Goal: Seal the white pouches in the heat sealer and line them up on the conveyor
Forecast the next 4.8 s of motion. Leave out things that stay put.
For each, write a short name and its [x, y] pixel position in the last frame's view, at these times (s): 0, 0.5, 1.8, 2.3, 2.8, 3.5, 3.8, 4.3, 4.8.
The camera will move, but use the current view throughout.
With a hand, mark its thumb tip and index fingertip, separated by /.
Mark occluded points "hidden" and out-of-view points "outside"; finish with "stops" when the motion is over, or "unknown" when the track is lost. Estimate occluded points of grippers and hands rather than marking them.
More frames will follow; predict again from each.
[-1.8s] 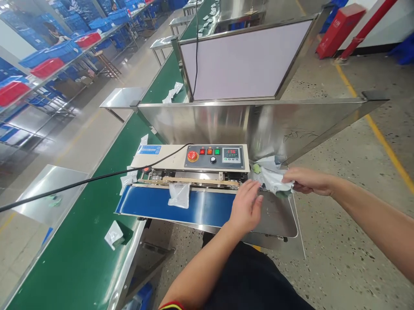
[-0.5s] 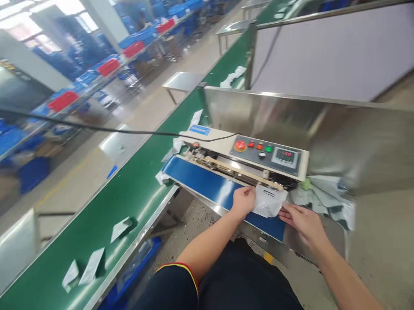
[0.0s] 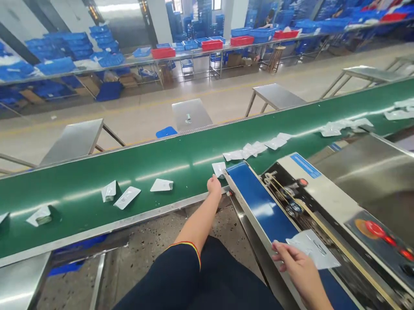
white pouch: [219, 170] [214, 165] outside outside outside stops
white pouch: hidden hidden hidden hidden hidden outside [326, 290] [251, 158] [251, 158]
left hand: [215, 172]/[218, 177] [213, 165]/[215, 169] outside [339, 262]/[327, 261] outside outside [370, 286]/[351, 291] [361, 282]/[345, 275] outside
right hand: [274, 241]/[271, 247] [233, 202]/[232, 211] outside outside unknown

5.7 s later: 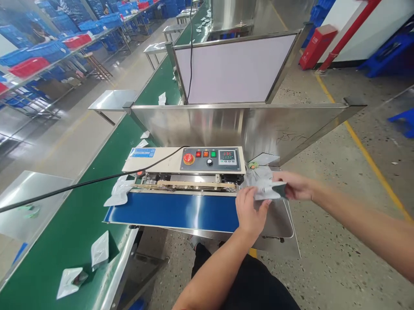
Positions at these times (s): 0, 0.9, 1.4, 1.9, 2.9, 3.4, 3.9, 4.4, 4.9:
white pouch: [268, 187] [248, 202] [220, 190] [220, 190] [220, 190] hidden hidden hidden hidden
bunch of white pouches: [71, 282] [71, 282] [71, 282] [18, 303] [31, 278] [40, 300] [44, 308] [52, 298] [246, 237]
white pouch: hidden hidden outside outside outside outside outside [75, 299] [92, 241]
left hand: [266, 199]/[260, 190] [233, 198]/[237, 207] [198, 205]/[202, 204] [104, 241]/[113, 242] [104, 248]/[110, 247] [106, 266]/[110, 265] [103, 262]/[108, 260] [93, 292]/[95, 287] [89, 240]/[91, 245]
right hand: [270, 182]/[273, 184] [252, 199]/[254, 205] [230, 206]/[233, 208] [131, 259]/[137, 251] [126, 175]/[130, 170] [108, 179]/[113, 171] [112, 271]/[97, 273] [111, 263]/[105, 270] [263, 227]/[256, 224]

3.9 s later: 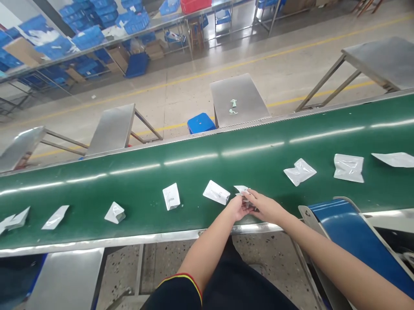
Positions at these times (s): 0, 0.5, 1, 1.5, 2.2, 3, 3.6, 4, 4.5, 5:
bunch of white pouches: [243, 195] [267, 210] hidden hidden hidden hidden hidden hidden hidden hidden
white pouch: [216, 192] [228, 191] [343, 227] hidden hidden hidden hidden hidden hidden hidden
left hand: [248, 193]/[249, 195] [227, 196]/[230, 196] [308, 201]/[291, 197] outside outside outside unknown
right hand: [251, 210]/[241, 194] [276, 221]/[264, 214] unknown

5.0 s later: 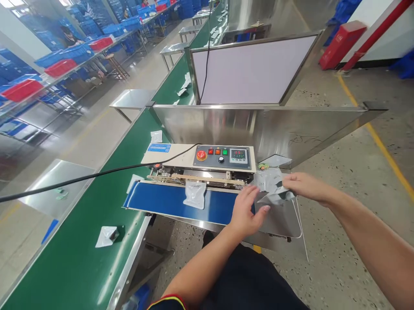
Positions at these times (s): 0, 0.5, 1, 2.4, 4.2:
white pouch: [274, 185] [260, 209] [243, 200] [154, 185] [154, 185]
white pouch: hidden [268, 180] [268, 180] [265, 204] [124, 198]
left hand: [265, 206]/[263, 195] [255, 199]/[255, 212] [238, 188]/[238, 200] [255, 193]/[255, 200] [123, 185]/[128, 182]
right hand: [279, 184]/[288, 188] [265, 205]/[265, 207] [249, 192]/[253, 197] [274, 198]/[272, 201] [170, 241]/[174, 243]

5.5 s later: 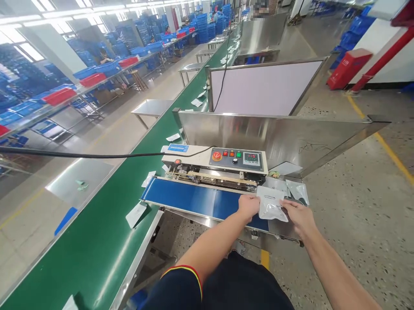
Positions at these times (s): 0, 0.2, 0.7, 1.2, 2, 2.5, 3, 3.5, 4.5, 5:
white pouch: [272, 204] [260, 202] [158, 174] [158, 174] [158, 174] [158, 174] [158, 174] [158, 174] hidden hidden
white pouch: [136, 214] [136, 214] [136, 214] [140, 194] [223, 215] [273, 204] [240, 195] [168, 173] stops
white pouch: hidden hidden hidden hidden [297, 191] [297, 191] [299, 185] [309, 189] [270, 212] [287, 204]
left hand: [263, 197]/[262, 202] [251, 193]/[251, 203] [147, 207]/[150, 204] [141, 194]/[145, 192] [224, 209]/[226, 202] [264, 194]/[261, 199] [222, 189]/[218, 188] [266, 200]/[263, 193] [262, 200]/[265, 201] [272, 207]/[273, 209]
right hand: [277, 201]/[280, 202] [265, 197]/[268, 197] unknown

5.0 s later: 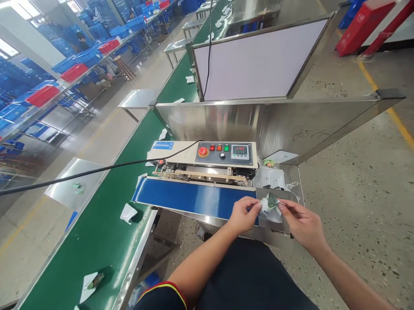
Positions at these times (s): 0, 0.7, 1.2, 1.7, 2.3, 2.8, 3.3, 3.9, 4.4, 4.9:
white pouch: [270, 208] [255, 200] [134, 189] [134, 189] [134, 189] [134, 189] [134, 189] [134, 189] hidden hidden
white pouch: [129, 213] [129, 213] [129, 213] [137, 200] [152, 220] [218, 217] [260, 210] [239, 194] [215, 192] [215, 192]
white pouch: [91, 285] [91, 285] [91, 285] [91, 285] [91, 285] [91, 285] [91, 285] [91, 285] [91, 285] [102, 215]
left hand: [260, 203]/[263, 204] [248, 183]/[248, 189] [194, 190]/[198, 192] [143, 199]/[147, 201] [156, 215]/[162, 211] [213, 212]/[214, 206] [253, 199]/[253, 203] [229, 184]/[230, 190] [143, 215]/[142, 214] [128, 208]/[131, 205]
right hand: [277, 204]/[275, 202] [263, 187]/[268, 191] [248, 200]/[252, 202] [215, 229]/[221, 231] [179, 226]/[181, 214] [221, 224]/[224, 226] [268, 205]/[264, 208] [247, 185]/[248, 189] unknown

